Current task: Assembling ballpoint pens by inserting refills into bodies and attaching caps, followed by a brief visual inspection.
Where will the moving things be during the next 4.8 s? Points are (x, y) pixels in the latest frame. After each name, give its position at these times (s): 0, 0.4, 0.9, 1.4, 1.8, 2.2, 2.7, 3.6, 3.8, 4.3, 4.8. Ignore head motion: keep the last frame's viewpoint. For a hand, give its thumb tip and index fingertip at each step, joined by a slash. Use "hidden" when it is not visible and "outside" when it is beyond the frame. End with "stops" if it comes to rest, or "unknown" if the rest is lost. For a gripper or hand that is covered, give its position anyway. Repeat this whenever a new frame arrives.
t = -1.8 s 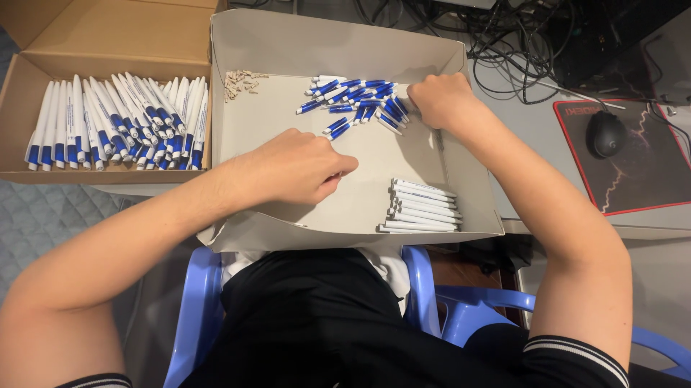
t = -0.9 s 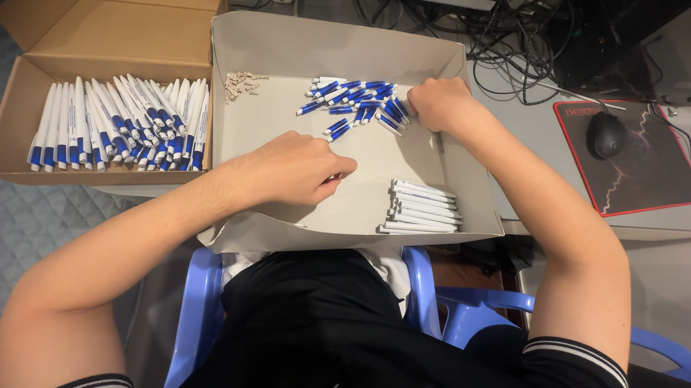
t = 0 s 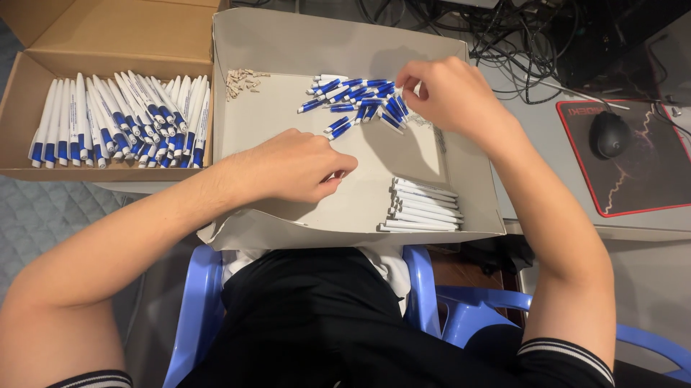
thin white ink refill: hidden hidden hidden hidden hidden hidden hidden (341, 142) (335, 141) (330, 151) (330, 153)
small metal spring: hidden hidden hidden (346, 168) (345, 169) (344, 170) (342, 162) (360, 140) (357, 140) (352, 151) (352, 153)
left hand: (329, 175)/(329, 180) (327, 173)/(325, 181) (328, 173)/(328, 179) (329, 179)/(327, 180) (327, 180)/(327, 182) (328, 180)/(328, 183) (328, 177)/(328, 177) (322, 140)/(328, 146) (311, 141)/(317, 147) (305, 150)/(310, 159) (303, 152)/(309, 160)
right hand: (414, 89)/(401, 91) (426, 94)/(425, 96) (381, 117)/(381, 119) (357, 167)/(347, 167) (355, 167)/(345, 168) (353, 170)/(344, 171) (353, 164)/(343, 162) (378, 128)/(363, 133) (404, 152)/(401, 153) (417, 185)/(412, 183) (416, 181)/(415, 177)

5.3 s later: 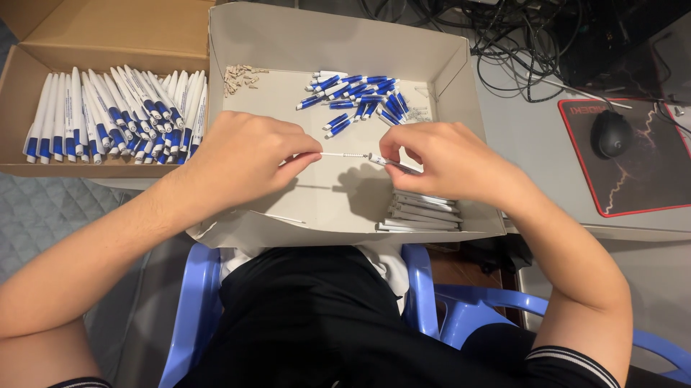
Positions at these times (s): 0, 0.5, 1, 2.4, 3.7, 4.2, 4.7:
white pen barrel: (395, 164) (375, 168) (367, 172) (362, 180) stops
left hand: (308, 152)/(312, 160) (324, 153)/(323, 154) (314, 113)/(326, 99) (245, 77)/(239, 88) (364, 150)/(362, 155) (358, 159)/(355, 162) (355, 161)/(354, 167)
right hand: (391, 168)/(394, 164) (371, 169)/(365, 165) (369, 177)/(368, 169) (369, 180)/(363, 176) (369, 178)/(368, 178) stops

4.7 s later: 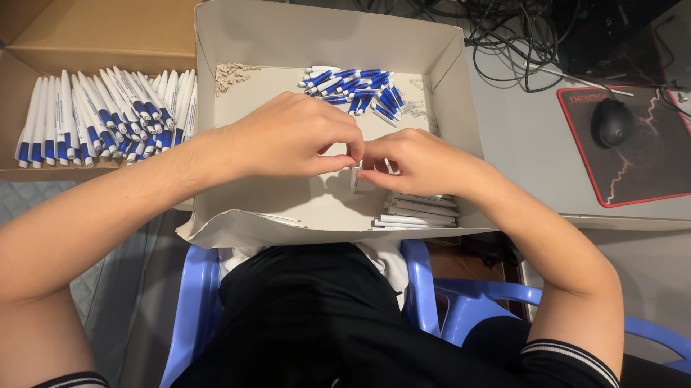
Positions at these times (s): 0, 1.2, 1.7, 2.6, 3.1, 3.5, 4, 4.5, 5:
white pen barrel: (355, 177) (355, 178) (355, 175) (358, 176) (367, 155) (366, 157) (367, 154) (348, 152) (360, 166)
blue and white pen cap: hidden hidden hidden (330, 109) (335, 117) (338, 132) (334, 141) (324, 149) (314, 163)
small beige plastic pen insert: (357, 162) (358, 165) (357, 163) (359, 157) (358, 142) (353, 146) hidden hidden hidden
left hand: (347, 158)/(347, 164) (349, 161)/(348, 164) (341, 169)/(359, 154) (318, 105)/(320, 109) (323, 112)/(320, 107) (325, 125)/(324, 121) (325, 142)/(321, 133) (333, 170)/(338, 143) (312, 170)/(314, 158)
right hand: (365, 175)/(364, 175) (364, 174)/(365, 174) (365, 172)/(362, 172) (363, 173)/(368, 171) (369, 161)/(371, 155) (367, 163)/(366, 155) (366, 158)/(362, 152) (356, 157)/(337, 142) (390, 173)/(383, 168)

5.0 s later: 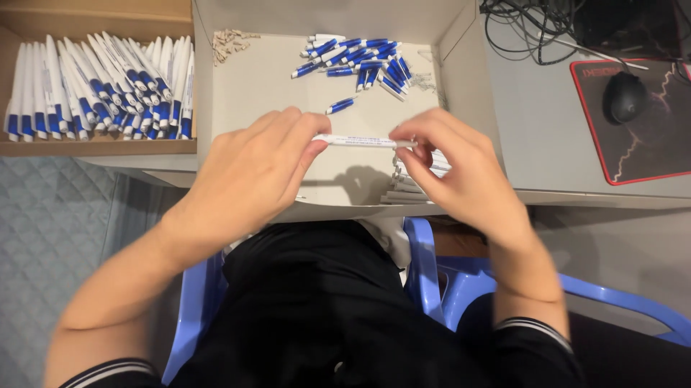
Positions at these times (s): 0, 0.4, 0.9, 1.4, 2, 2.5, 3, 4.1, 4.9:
white pen barrel: (369, 141) (358, 150) (367, 153) (364, 152) (371, 150) (366, 153) (368, 154) stops
blue and white pen cap: (321, 138) (316, 153) (325, 152) (322, 154) (327, 151) (321, 155) (321, 155) (322, 159) (327, 157)
left hand: (319, 145)/(320, 133) (325, 162)/(325, 146) (324, 158)/(326, 155) (330, 165)/(331, 149) (326, 156)/(322, 158) (333, 170)/(327, 150) (329, 164)/(329, 150) (335, 172)/(325, 158) (327, 160)/(323, 162)
right hand: (401, 149)/(393, 143) (397, 153)/(384, 146) (398, 157)/(393, 154) (405, 153)/(393, 149) (406, 154)/(399, 150) (406, 152)/(396, 155) (411, 151)/(402, 169) (407, 157)/(400, 156) (393, 164)/(394, 153)

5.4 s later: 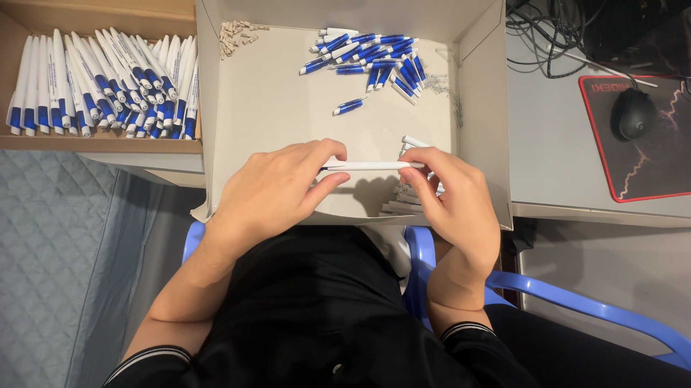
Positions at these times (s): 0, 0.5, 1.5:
right hand: (406, 167)/(403, 167) (415, 164)/(406, 186) (409, 165)/(407, 168)

